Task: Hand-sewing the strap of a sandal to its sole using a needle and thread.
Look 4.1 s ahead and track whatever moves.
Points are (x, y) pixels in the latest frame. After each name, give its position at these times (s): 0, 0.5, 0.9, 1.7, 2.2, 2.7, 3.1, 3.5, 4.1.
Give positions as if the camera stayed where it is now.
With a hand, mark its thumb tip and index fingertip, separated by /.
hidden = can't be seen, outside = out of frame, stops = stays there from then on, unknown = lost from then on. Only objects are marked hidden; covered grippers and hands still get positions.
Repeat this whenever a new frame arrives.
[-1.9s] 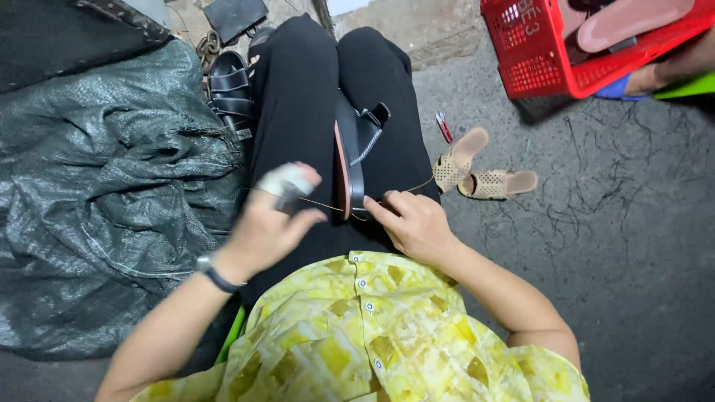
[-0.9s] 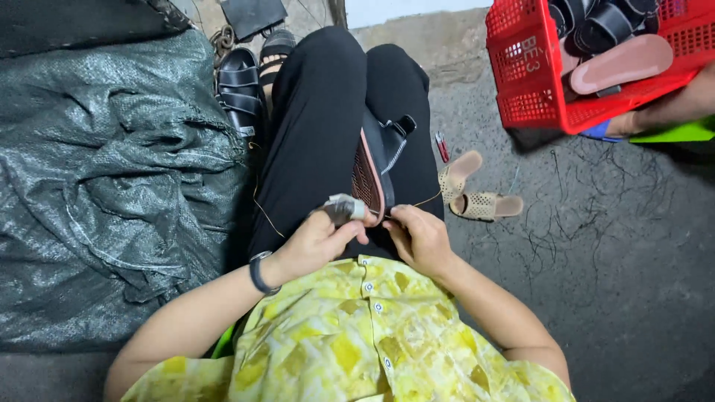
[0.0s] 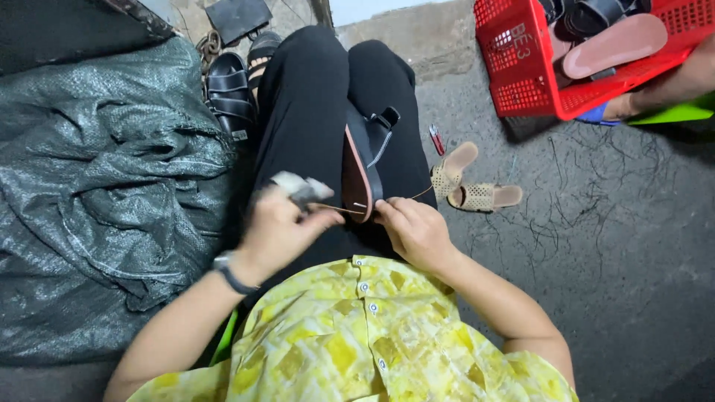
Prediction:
black sandal with pink-brown sole: (362, 163) (360, 162) (363, 165) (357, 165) (359, 162) (357, 165) (357, 165) (353, 170) (335, 158)
sewing awl needle: (366, 207) (368, 209) (399, 223) (409, 216) (377, 222) (385, 229) (390, 235) (379, 225) hidden
orange-brown thread: (335, 208) (347, 213) (398, 210) (365, 224) (362, 220) (383, 217) (365, 224) (329, 175) (399, 194)
left hand: (341, 213)/(331, 187) (350, 218)/(353, 203) (384, 218)/(371, 218) (355, 253)/(334, 253) (366, 227)/(354, 237) (344, 233)/(329, 207) (325, 189)/(340, 179) (277, 47)/(302, 79) (331, 190)/(317, 146)
right hand: (379, 212)/(374, 199) (375, 215)/(372, 202) (434, 234)/(408, 219) (430, 205)/(429, 196) (392, 224)/(384, 213) (666, 164)/(661, 152) (382, 224)/(378, 199) (367, 211)/(362, 194) (358, 226)/(349, 205)

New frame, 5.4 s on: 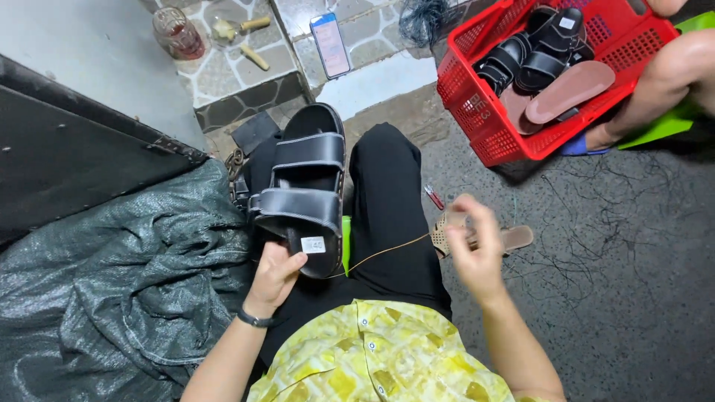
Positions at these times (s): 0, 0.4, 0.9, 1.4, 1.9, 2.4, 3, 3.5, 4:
black sandal with pink-brown sole: (306, 190) (325, 220) (352, 215) (347, 196) (346, 199) (357, 203) (350, 207) (346, 201) (343, 203)
sewing awl needle: (460, 228) (427, 243) (389, 261) (354, 249) (351, 248) (369, 249) (364, 253) (360, 257) (358, 257)
orange-brown thread: (385, 250) (401, 238) (326, 270) (372, 232) (372, 232) (372, 232) (268, 266) (282, 252) (338, 254)
left hand: (311, 257)/(296, 217) (345, 264)/(331, 239) (305, 259)/(283, 229) (358, 258)/(345, 221) (351, 260)/(337, 222) (367, 261)/(349, 240) (353, 263)/(346, 261) (346, 265)/(340, 272) (345, 260)/(337, 267)
right hand: (442, 228)/(451, 202) (346, 246)/(338, 221) (391, 264)/(385, 246) (370, 252)/(356, 241) (369, 249)/(352, 239) (379, 254)/(371, 243) (380, 260)/(358, 247) stops

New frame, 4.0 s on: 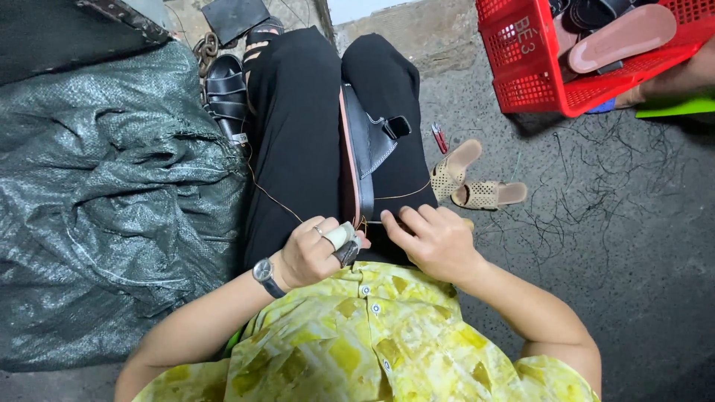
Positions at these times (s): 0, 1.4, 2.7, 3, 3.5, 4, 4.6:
black sandal with pink-brown sole: (364, 153) (366, 168) (361, 159) stops
sewing awl needle: (377, 222) (374, 231) hidden (377, 241) (529, 194) (376, 240) (360, 223)
orange-brown thread: (360, 222) (314, 189) (258, 223) (360, 235) (386, 228) (349, 214) (326, 218)
left hand: (368, 231)/(357, 238) (261, 107)/(258, 115) (367, 237)/(355, 223) (360, 243)/(341, 252) (349, 253)/(337, 240) (332, 139)/(357, 151) (344, 231)/(338, 194)
right hand: (401, 231)/(382, 214) (386, 236)/(375, 215) (398, 240)/(375, 220) (405, 241)/(382, 231) (537, 204)/(535, 198) (371, 222)/(366, 204) (379, 227)/(363, 215)

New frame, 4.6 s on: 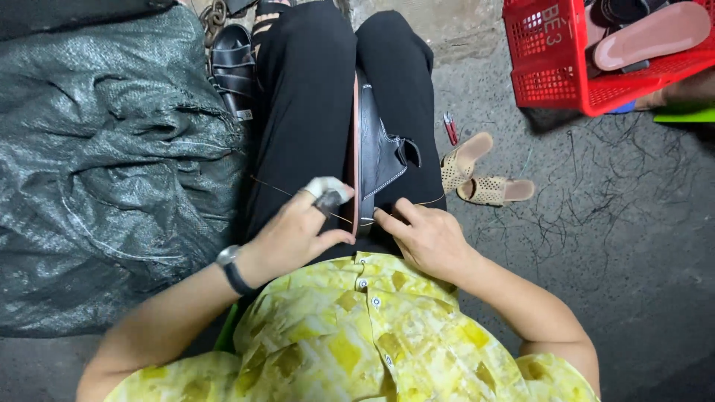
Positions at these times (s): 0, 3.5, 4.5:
black sandal with pink-brown sole: (374, 154) (356, 148) (390, 162)
sewing awl needle: (370, 220) outside (391, 227)
orange-brown thread: (335, 214) (412, 224) hidden
left hand: (353, 228)/(349, 189) (308, 236)/(297, 221) unknown
right hand: (390, 225)/(373, 211) (713, 199)/outside (395, 237)/(393, 204)

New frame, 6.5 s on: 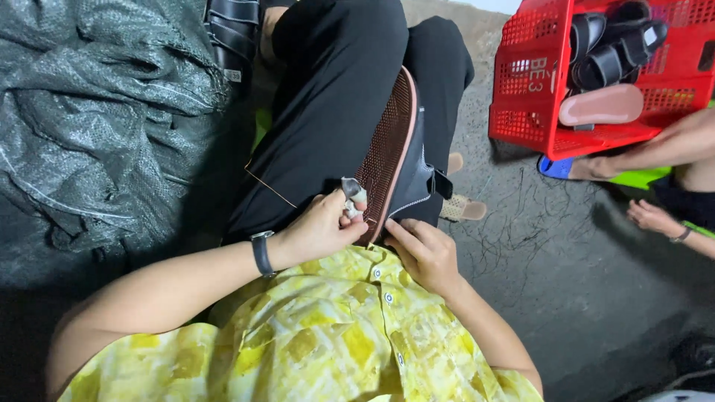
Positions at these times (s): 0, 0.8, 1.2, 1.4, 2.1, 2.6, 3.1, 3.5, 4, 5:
sewing awl needle: hidden (404, 227) (478, 216) (517, 211) (442, 222) (383, 230) (426, 228) (461, 226) (387, 228) hidden
orange-brown thread: (274, 190) (384, 234) (421, 229) (408, 229) (378, 187) (323, 174) (271, 196) (409, 230) (294, 189) (404, 229)
left hand: (365, 225)/(361, 212) (385, 245)/(363, 252) (383, 250)/(358, 257) (345, 239)/(315, 221) (373, 75)/(381, 118) (377, 242)/(383, 193) (367, 236)/(374, 232) (376, 218)/(367, 213) (373, 247)/(385, 192) (386, 244)/(363, 244)
right hand: (389, 237)/(387, 219) (425, 238)/(413, 226) (507, 221)/(506, 225) (523, 238)/(529, 220) (400, 247)/(390, 241) (399, 240)/(390, 219) (388, 235)/(391, 220) (472, 235)/(453, 210) (407, 240)/(393, 219) (432, 254)/(412, 237)

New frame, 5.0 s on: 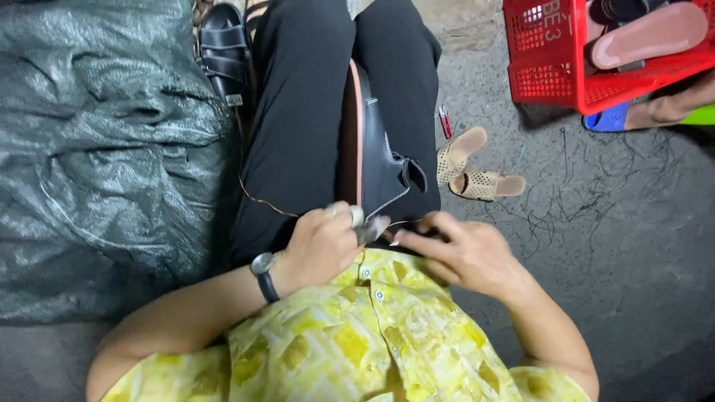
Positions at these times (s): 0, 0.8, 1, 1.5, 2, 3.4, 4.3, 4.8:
black sandal with pink-brown sole: (372, 151) (384, 162) (384, 162) (384, 161) (380, 158) (382, 162) (383, 166) (380, 161)
sewing awl needle: hidden (397, 234) (428, 261) (380, 224) hidden hidden (387, 221) (374, 216)
orange-brown thread: (393, 224) (376, 236) (381, 241) (341, 202) (282, 184) (385, 230) (342, 192) (286, 180)
left hand: (373, 242)/(353, 245) (358, 236)/(339, 243) (346, 168)/(347, 207) (348, 190)/(338, 151) (375, 235)/(361, 198) (354, 240)/(330, 228) (352, 199)/(351, 140) (374, 232)/(372, 173)
right hand: (427, 247)/(404, 231) (415, 246)/(407, 219) (408, 253)/(398, 248) (409, 235)/(382, 215) (385, 230)/(378, 214) (487, 225)/(486, 196) (410, 235)/(390, 210) (393, 229)/(378, 211)

